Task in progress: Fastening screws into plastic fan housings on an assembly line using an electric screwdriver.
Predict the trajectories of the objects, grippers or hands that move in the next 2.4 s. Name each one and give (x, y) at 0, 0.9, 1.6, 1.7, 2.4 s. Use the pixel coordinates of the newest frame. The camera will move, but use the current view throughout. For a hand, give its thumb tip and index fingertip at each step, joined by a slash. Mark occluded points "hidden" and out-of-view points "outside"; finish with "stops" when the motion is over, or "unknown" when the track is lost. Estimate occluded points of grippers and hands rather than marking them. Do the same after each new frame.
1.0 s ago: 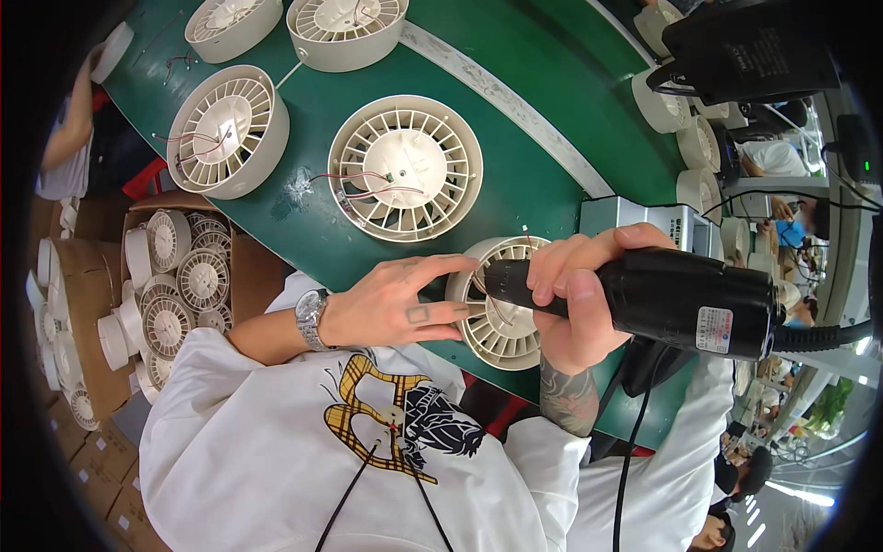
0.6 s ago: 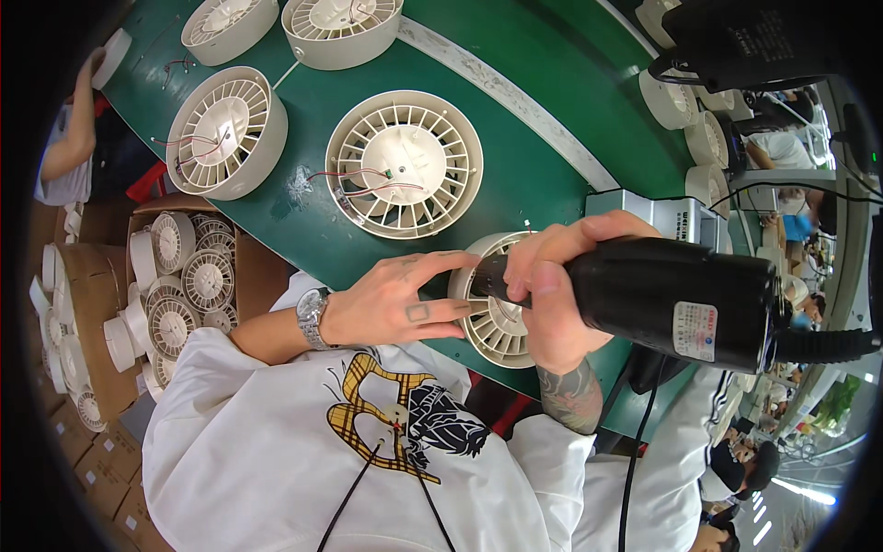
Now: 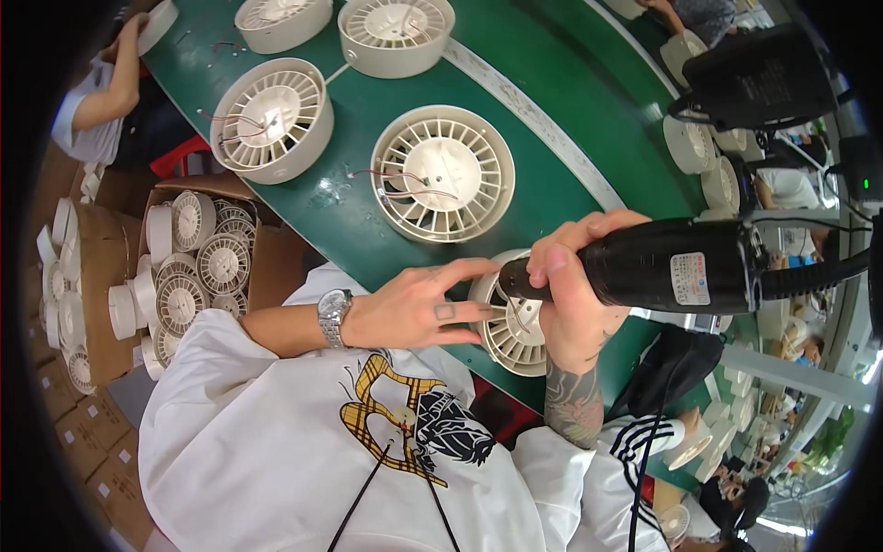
black electric screwdriver: (639, 266) (763, 408) (737, 268) (736, 264) (730, 284)
round white plastic fan housing: (526, 313) (587, 110) (593, 65) stops
round white plastic fan housing: (441, 174) (441, 174) (441, 174) (441, 174) (466, 193)
left hand: (475, 340)/(488, 314) (530, 113)/(529, 79) (507, 172)/(539, 144) (478, 188)/(508, 158) (407, 243)/(404, 201)
right hand: (542, 252)/(586, 222) (774, 388)/(805, 356) (710, 243)/(733, 229) (710, 240)/(732, 227) (727, 261)/(746, 233)

